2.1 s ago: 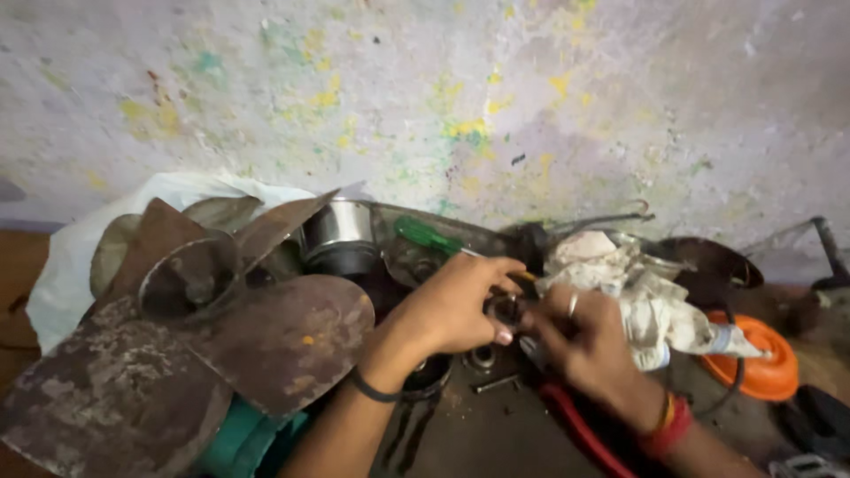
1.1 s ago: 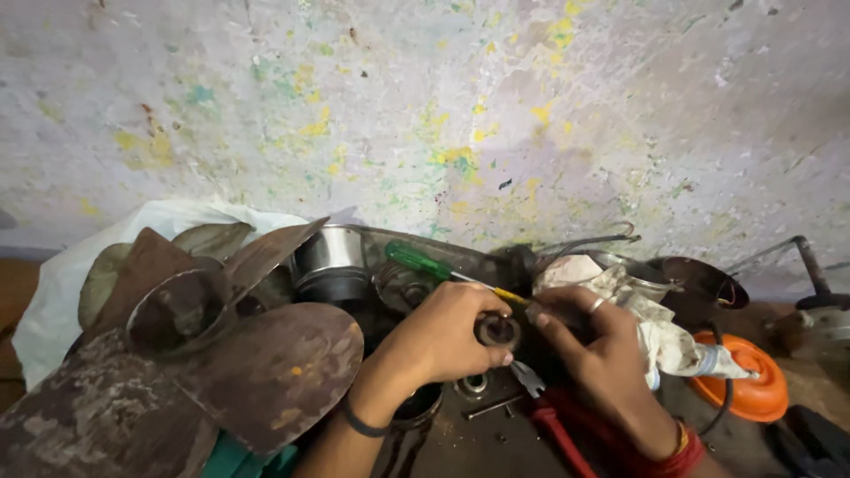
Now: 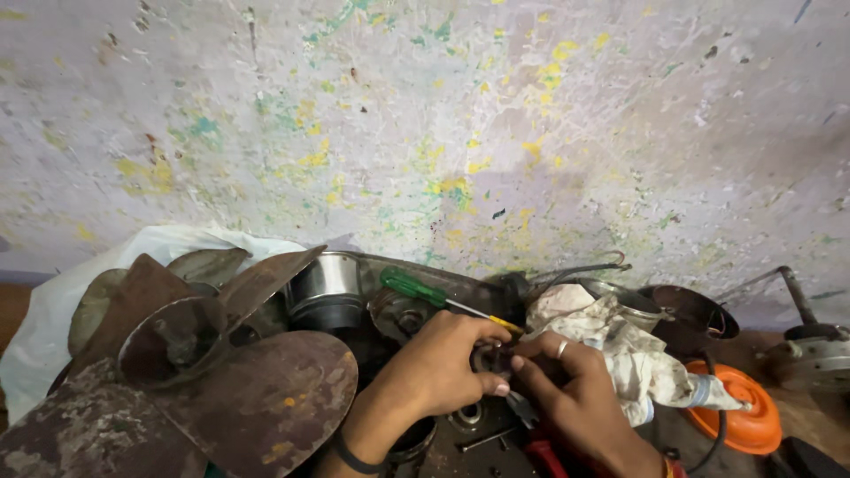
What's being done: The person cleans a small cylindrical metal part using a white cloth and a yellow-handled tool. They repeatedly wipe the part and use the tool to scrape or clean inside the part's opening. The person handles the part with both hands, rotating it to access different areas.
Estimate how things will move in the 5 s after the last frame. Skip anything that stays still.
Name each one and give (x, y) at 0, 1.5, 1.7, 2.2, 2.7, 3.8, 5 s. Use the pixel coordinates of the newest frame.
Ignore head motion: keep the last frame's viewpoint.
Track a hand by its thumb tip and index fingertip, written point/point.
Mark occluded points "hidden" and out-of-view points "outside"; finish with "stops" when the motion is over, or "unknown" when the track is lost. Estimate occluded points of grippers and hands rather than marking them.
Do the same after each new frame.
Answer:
brown sandpaper strip: (538, 365) (540, 370) (534, 377) (539, 382) (537, 381) (539, 361) (558, 347)
right hand: (518, 366)/(517, 365) (518, 364)/(522, 365) (516, 361)/(524, 365) (517, 364)/(522, 368) (517, 363)/(522, 367) (519, 365)/(522, 370) (535, 342)/(538, 345)

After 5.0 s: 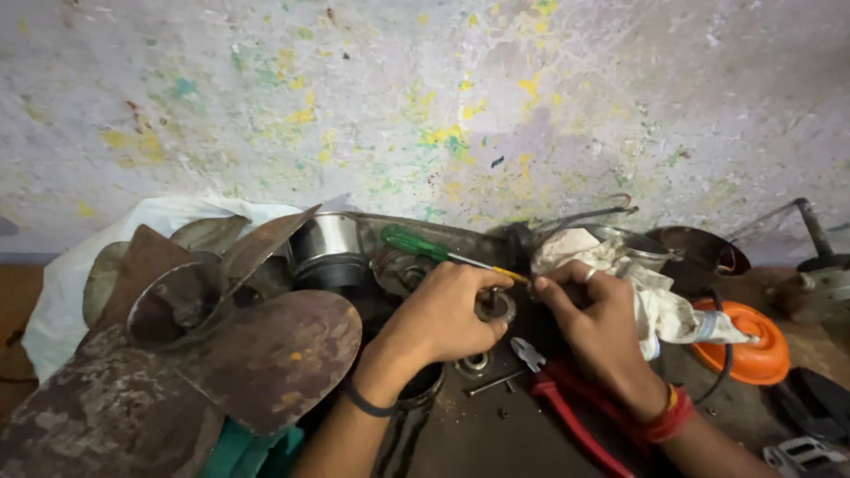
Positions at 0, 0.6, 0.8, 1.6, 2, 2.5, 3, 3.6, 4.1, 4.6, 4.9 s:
brown sandpaper strip: (564, 291) (553, 297) (549, 294) (547, 306) (549, 314) (550, 315) (545, 314) (548, 329) (548, 324) (549, 318) (549, 315)
left hand: (503, 324)/(510, 281) (511, 331)/(507, 289) (507, 333)/(508, 282) (510, 343)/(506, 296) (509, 342)/(503, 296) (505, 346)/(508, 297) (507, 336)/(501, 302) (511, 338)/(505, 304) (510, 337)/(501, 293) (508, 340)/(495, 302) (506, 339)/(491, 310)
right hand: (541, 288)/(544, 291) (529, 305)/(528, 285) (528, 306)/(530, 282) (524, 308)/(525, 306) (520, 312)/(523, 312) stops

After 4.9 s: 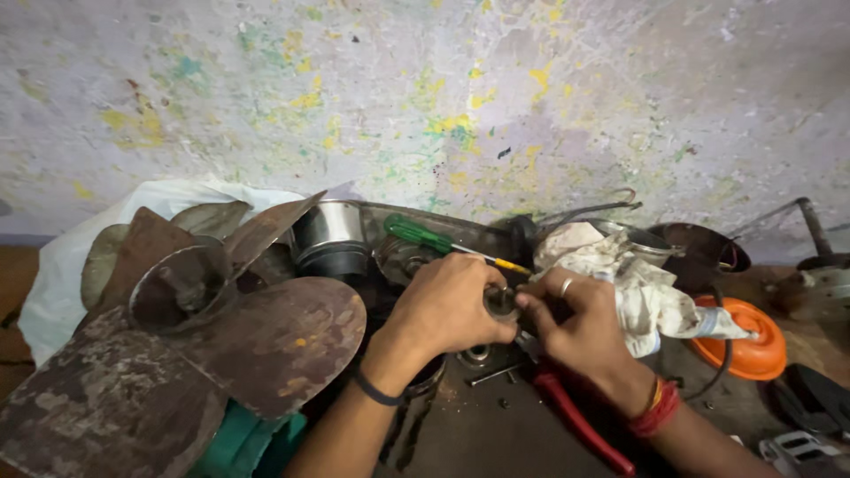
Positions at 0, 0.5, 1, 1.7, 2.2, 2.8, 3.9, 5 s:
brown sandpaper strip: (551, 307) (548, 307) (550, 306) (550, 303) (547, 306) (548, 288) (543, 310) (542, 306)
left hand: (508, 329)/(493, 301) (504, 331)/(492, 305) (506, 337)/(500, 302) (508, 336)/(500, 295) (502, 336)/(508, 289) (506, 334)/(497, 276) (510, 327)/(506, 284) (502, 332)/(506, 287)
right hand: (524, 309)/(528, 305) (519, 308)/(523, 305) (523, 307)/(529, 310) (521, 305)/(523, 302) (523, 301)/(526, 297) (534, 298)/(532, 276) (519, 313)/(516, 299) (520, 314)/(516, 305)

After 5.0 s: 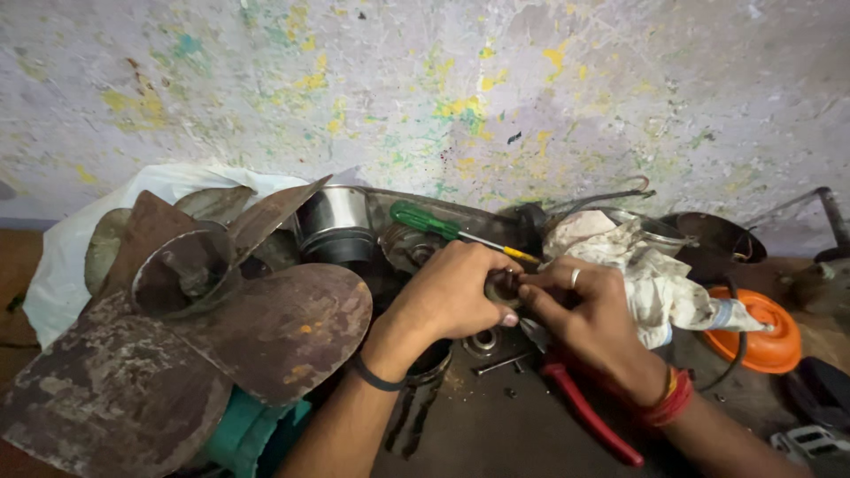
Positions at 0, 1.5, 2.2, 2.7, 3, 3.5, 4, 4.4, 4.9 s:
stained white cloth: (635, 271) (635, 271) (635, 271) (635, 271) (635, 271) (635, 271) (635, 271) (635, 271) (591, 245)
brown sandpaper strip: (552, 295) (553, 319) (558, 302) (560, 297) (559, 304) (559, 298) (570, 351) (548, 381) (548, 381)
right hand: (530, 303)/(526, 294) (532, 302)/(533, 299) (536, 306)/(534, 304) (538, 302)/(538, 303) (537, 307)/(538, 303) (535, 303)/(538, 301) (565, 341)/(556, 341) (585, 281)/(587, 291) (596, 282)/(608, 266)

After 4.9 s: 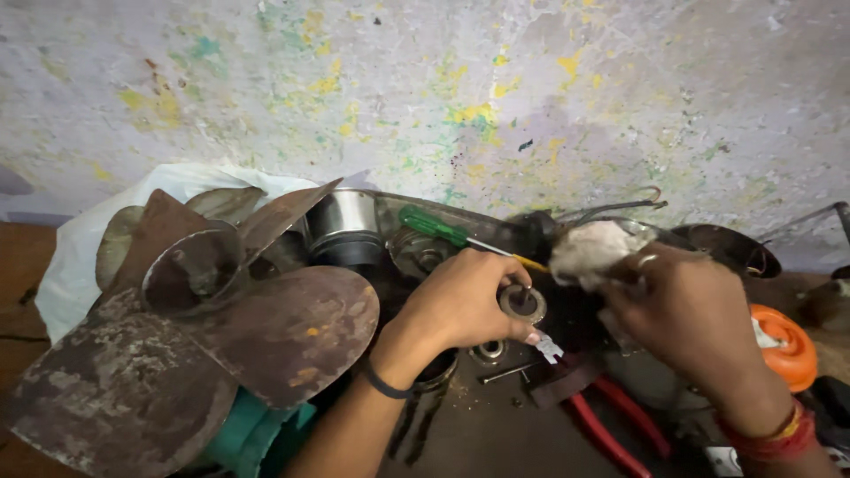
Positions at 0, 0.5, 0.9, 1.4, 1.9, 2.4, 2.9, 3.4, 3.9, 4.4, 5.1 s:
stained white cloth: (604, 255) (549, 296) (556, 299) (599, 262) (565, 313) (570, 289) (561, 323) (584, 278) (562, 288) (562, 276) (575, 308)
left hand: (529, 340)/(520, 288) (535, 341)/(526, 297) (531, 340)/(526, 290) (526, 336)/(532, 278) (533, 331)/(524, 281) (531, 342)/(529, 291) (533, 335)/(527, 296) (532, 338)/(526, 283) (533, 335)/(523, 274) (531, 342)/(543, 258) (522, 325)/(538, 262)
right hand: (608, 292)/(621, 276) (555, 319)/(541, 290) (560, 350)/(548, 338) (630, 255)/(639, 234) (556, 307)/(551, 290) (581, 272)/(576, 264) (554, 320)/(554, 313) (590, 263)/(602, 251) (558, 313)/(546, 284) (560, 314)/(541, 292) (587, 281)/(585, 262)

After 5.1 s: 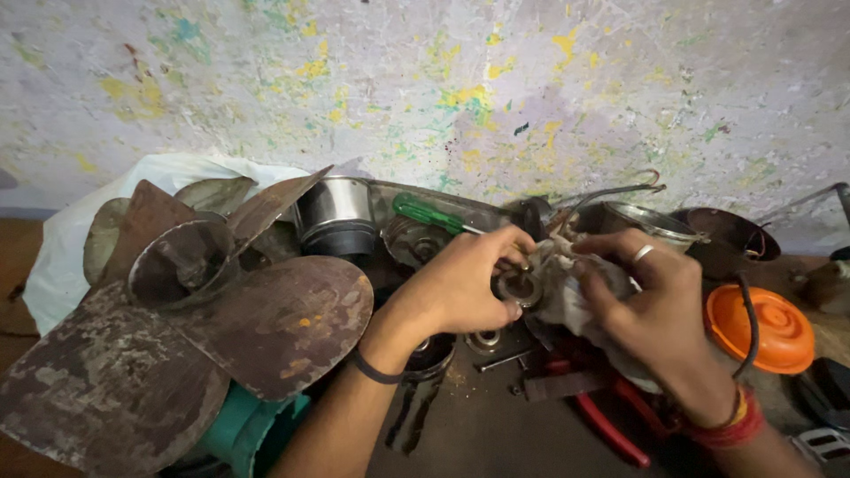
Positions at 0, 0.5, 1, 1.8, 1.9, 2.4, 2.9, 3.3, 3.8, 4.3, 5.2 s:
metal shaft with round bearing: (518, 285) (516, 290) (514, 273) (557, 249) (552, 269) (513, 243) (527, 252) (531, 262) (511, 287) (505, 286) (501, 287)
stained white cloth: (571, 292) (555, 303) (603, 289) (590, 334) (590, 334) (568, 319) (600, 272) (604, 260) (595, 258) (581, 279) (572, 322)
brown sandpaper strip: (563, 385) (563, 385) (563, 385) (563, 385) (563, 385) (563, 385) (563, 385) (563, 385) (563, 385) (544, 387) hidden
left hand: (518, 311)/(533, 247) (524, 327)/(531, 259) (530, 292)/(526, 220) (552, 277)/(554, 206) (558, 304)/(562, 209) (528, 261)/(516, 185) (544, 270)/(535, 198) (546, 261)/(543, 254) (515, 253)/(515, 243) (510, 249)/(509, 245) (507, 250)/(511, 245)
right hand: (583, 265)/(581, 244) (558, 303)/(538, 285) (636, 250)/(619, 236) (602, 244)/(596, 236) (594, 247)/(591, 236) (561, 315)/(557, 279) (536, 304)/(549, 255) (526, 305)/(540, 261) (513, 318)/(525, 272) (567, 395)/(552, 366) (585, 281)/(568, 253)

